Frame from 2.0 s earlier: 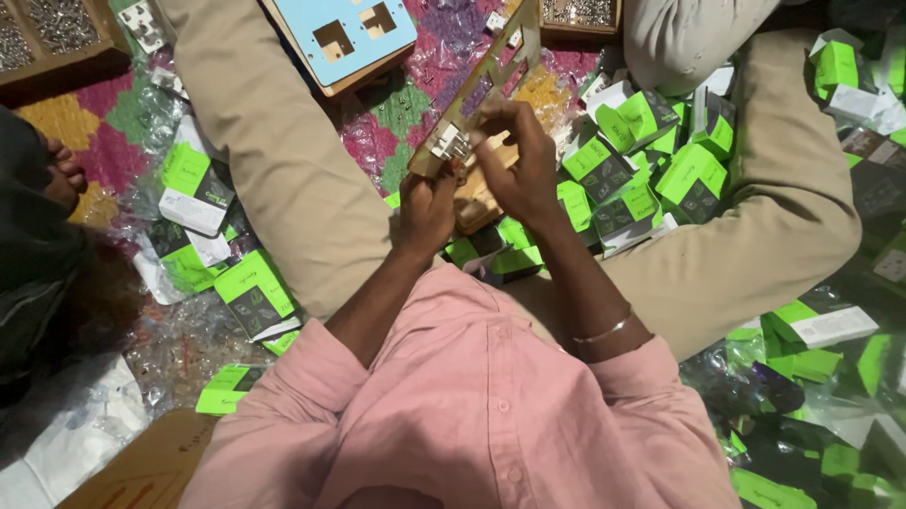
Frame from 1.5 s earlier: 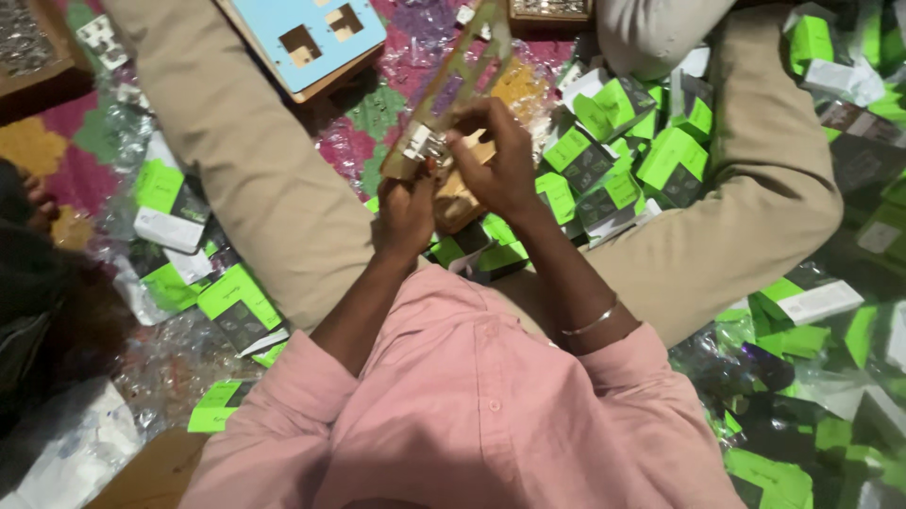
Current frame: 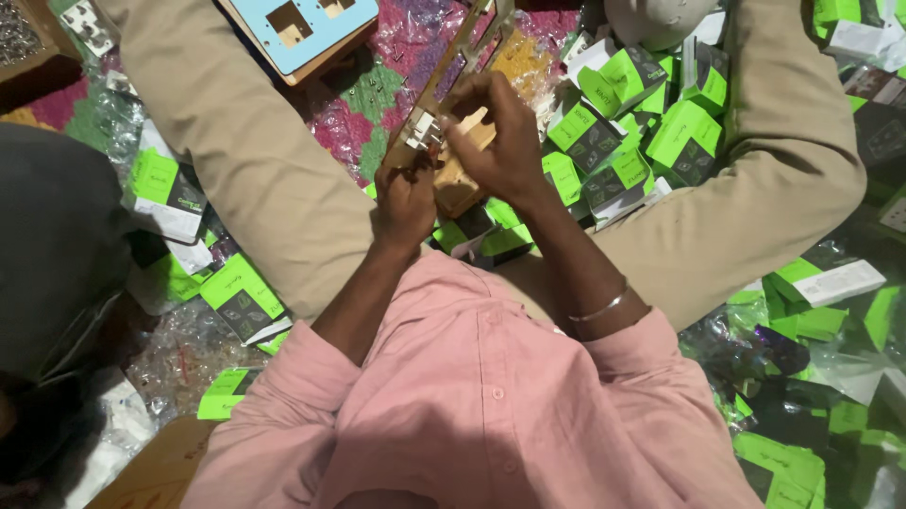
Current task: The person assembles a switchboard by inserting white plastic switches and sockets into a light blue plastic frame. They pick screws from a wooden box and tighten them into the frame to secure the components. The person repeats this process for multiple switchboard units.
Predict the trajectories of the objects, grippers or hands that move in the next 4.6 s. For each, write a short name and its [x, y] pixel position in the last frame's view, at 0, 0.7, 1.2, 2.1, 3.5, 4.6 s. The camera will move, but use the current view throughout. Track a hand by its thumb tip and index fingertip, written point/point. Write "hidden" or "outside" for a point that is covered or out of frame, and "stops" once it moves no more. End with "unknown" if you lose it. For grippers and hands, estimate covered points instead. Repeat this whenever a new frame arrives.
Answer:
light blue switchboard panel with fitted switches and socket: [450, 82] [450, 81] [448, 82] [443, 69] [464, 64] [298, 26]
left hand: [427, 154]/[433, 141] [427, 157]/[435, 145] [426, 161]/[434, 150] [421, 159]/[429, 148] [351, 54]/outside [204, 63]/[233, 49]
right hand: [447, 114]/[460, 97] [446, 124]/[462, 97] [443, 128]/[456, 99] [441, 124]/[452, 96] [573, 79]/[559, 56] [562, 188]/[557, 137]

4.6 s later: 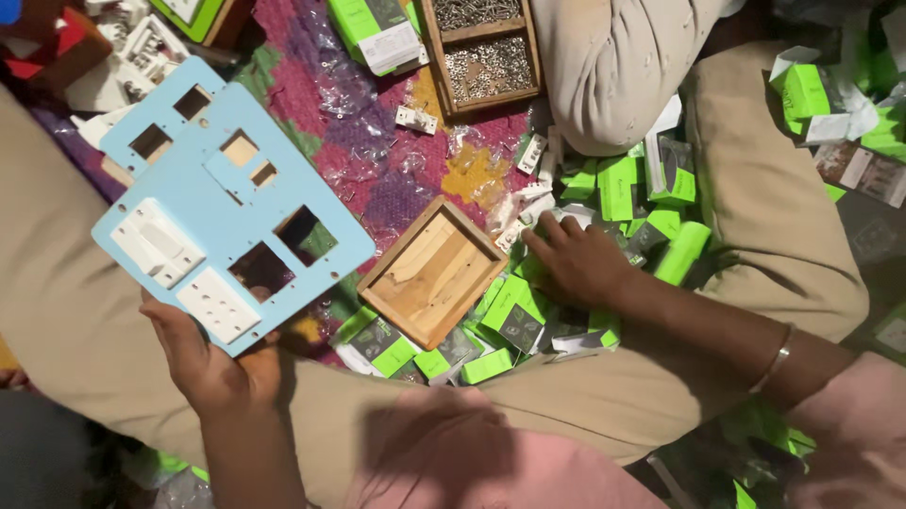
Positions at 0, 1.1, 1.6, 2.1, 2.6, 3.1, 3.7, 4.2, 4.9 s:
light blue switchboard panel with fitted switches and socket: [234, 219] [351, 227] [344, 261] [379, 278] [404, 278] [413, 270] [447, 273] [442, 270] [426, 269]
white rocker switch: hidden hidden [589, 266] [547, 356] [433, 311] [433, 311] [447, 314] [440, 312] [427, 308]
left hand: [138, 306]/[168, 264] [280, 325]/[247, 259] [268, 353]/[251, 285] [303, 363]/[291, 291] [375, 334]/[347, 288] [396, 327]/[345, 282] [404, 377]/[419, 310] [447, 338]/[445, 313] [433, 329]/[426, 306]
right hand: [540, 285]/[528, 231] [531, 174]/[546, 143] [616, 279]/[593, 225] [541, 378]/[613, 332] [427, 330]/[449, 324] [485, 322]/[536, 305] [517, 259]/[514, 263] [511, 275]/[506, 270] [497, 274]/[490, 260]

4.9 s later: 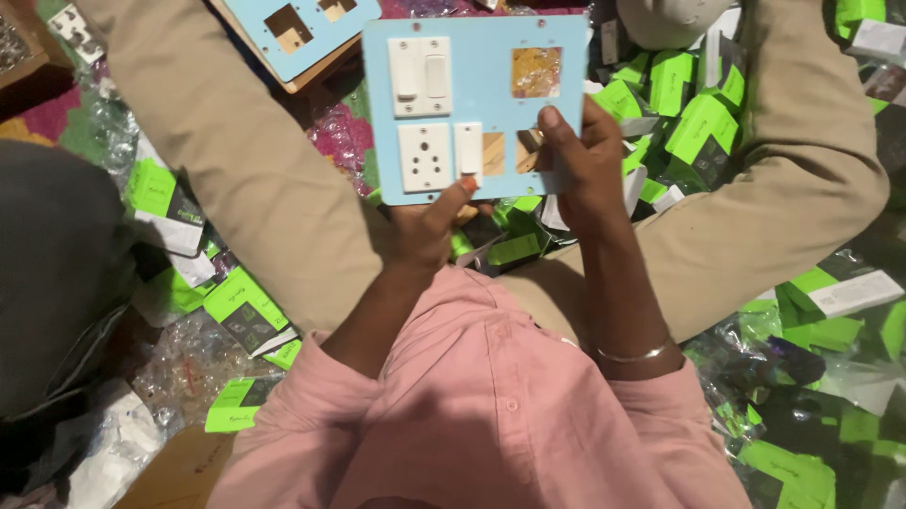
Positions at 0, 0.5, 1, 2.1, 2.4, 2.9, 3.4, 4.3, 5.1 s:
light blue switchboard panel with fitted switches and socket: [476, 109] [352, 93] [361, 108] [421, 108] [452, 117] [470, 107] [462, 113] [457, 116] [474, 130]
white rocker switch: [469, 153] [358, 129] [370, 140] [430, 143] [455, 152] [470, 149] [466, 149] [459, 149] [472, 160]
small metal screw: hidden hidden hidden [492, 94] [459, 131] [468, 130] [467, 130] [464, 130] hidden
left hand: [469, 181]/[465, 160] [369, 156]/[336, 131] [377, 165]/[345, 137] [433, 174]/[424, 156] [455, 183]/[450, 170] [469, 177]/[459, 145] [463, 176]/[441, 149] [460, 169]/[447, 146] [464, 180]/[463, 151]
right hand: [548, 111]/[540, 106] [535, 82]/[536, 72] outside [501, 93]/[501, 88] [468, 135]/[470, 127] [476, 137]/[477, 130] [477, 138]/[479, 129] [471, 140]/[471, 133] [490, 155]/[493, 54]

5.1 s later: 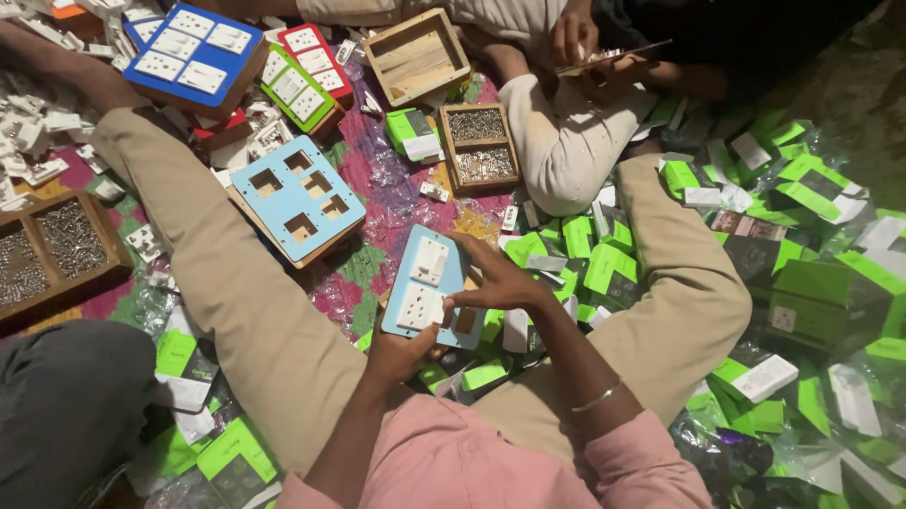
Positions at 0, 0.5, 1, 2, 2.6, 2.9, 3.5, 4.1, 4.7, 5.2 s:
light blue switchboard panel with fitted switches and socket: [439, 287] [438, 288] [439, 290] [440, 296] [438, 296] [440, 298] [430, 296] [420, 305] [417, 298] [419, 296]
white rocker switch: [440, 310] [436, 309] [441, 314] [438, 320] [437, 319] [440, 321] [423, 322] [413, 328] [412, 321] [414, 317]
left hand: [436, 327]/[433, 304] [434, 326]/[430, 306] [435, 332]/[434, 306] [430, 338]/[426, 310] [429, 337]/[428, 314] [429, 337]/[428, 315] [414, 342]/[409, 305] [402, 349]/[398, 328] [403, 340]/[400, 320] [407, 337]/[406, 322]
right hand: [452, 304]/[446, 235] [450, 303]/[446, 240] [451, 304]/[453, 249] [449, 312]/[463, 265] [452, 311]/[455, 260] [449, 311]/[456, 261] [462, 245]/[459, 218] [473, 139]/[482, 132] [479, 139]/[483, 137] [477, 135]/[479, 124]

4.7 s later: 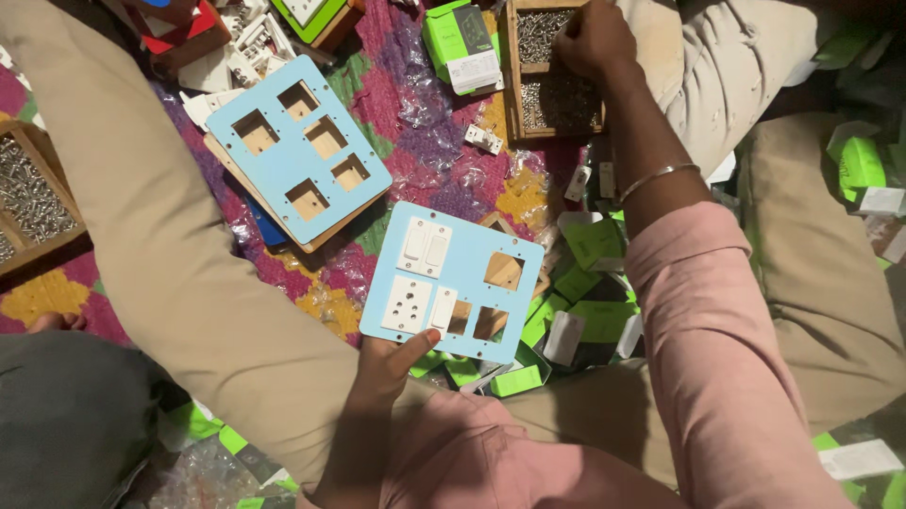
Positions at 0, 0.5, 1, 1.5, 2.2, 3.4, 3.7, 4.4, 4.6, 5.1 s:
light blue switchboard panel with fitted switches and socket: [452, 281] [454, 280] [457, 275] [474, 275] [471, 270] [478, 273] [481, 275] [480, 278] [473, 274] [499, 287]
white rocker switch: [443, 310] [446, 306] [448, 302] [463, 305] [465, 291] [474, 295] [477, 295] [475, 300] [469, 299] [490, 308]
small metal screw: [447, 291] [450, 287] [452, 283] [468, 285] [467, 274] [476, 279] [480, 280] [478, 285] [471, 283] [490, 288]
small metal screw: hidden hidden [588, 62] [541, 314] [533, 290] [474, 333] [473, 336] [470, 345] [476, 340] [490, 329]
left hand: [432, 335]/[429, 306] [436, 331]/[436, 309] [441, 327]/[436, 296] [443, 332]/[445, 303] [450, 318]/[451, 297] [462, 323]/[460, 308] [465, 326]/[461, 305] [459, 327]/[459, 308] [453, 326]/[457, 310] [479, 354]/[483, 330]
right hand: [556, 40]/[563, 35] [555, 34]/[562, 16] [590, 70]/[597, 60] [552, 325]/[552, 309] [536, 299]/[540, 285] [491, 343]/[484, 337] [486, 348]/[480, 343] [482, 350]/[475, 347] [479, 368]/[473, 361] [580, 288]/[562, 275]

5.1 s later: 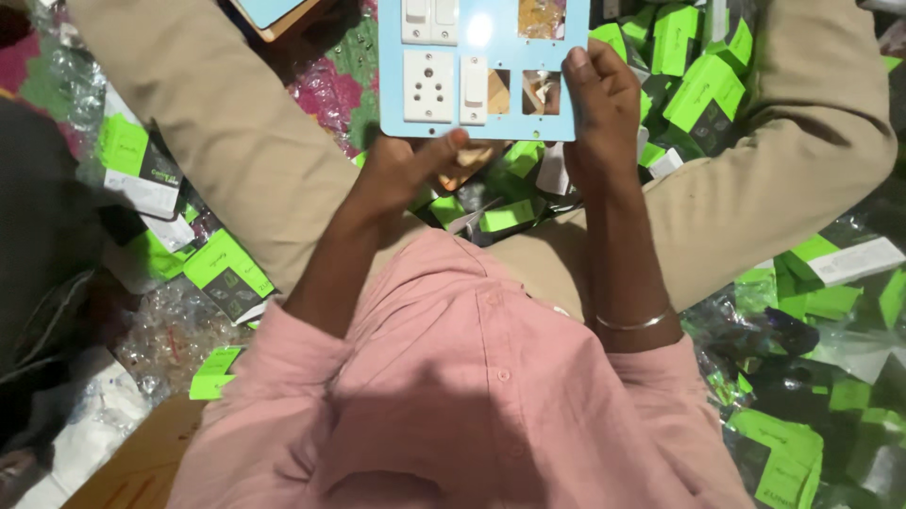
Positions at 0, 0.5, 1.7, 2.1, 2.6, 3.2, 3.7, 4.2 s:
light blue switchboard panel with fitted switches and socket: [484, 59] [480, 82] [499, 87] [467, 67] [440, 81] [424, 66] outside [287, 19]
white rocker switch: [474, 89] [483, 127] [486, 91] [445, 58] [423, 76] [392, 64] [178, 15] [246, 36]
small metal screw: [474, 116] [488, 155] hidden hidden hidden hidden hidden hidden
left hand: [462, 137]/[466, 127] [441, 219]/[488, 169] [421, 101]/[457, 83] [383, 69]/[435, 48] [377, 83]/[413, 67] [339, 75]/[383, 53] [136, 68]/[177, 14] [190, 64]/[228, 19]
right hand: [574, 52]/[554, 50] [583, 65]/[558, 53] [576, 23]/outside [542, 9]/[539, 28] [518, 41]/[525, 78] [532, 24]/[521, 23] [435, 97]/[441, 59] outside

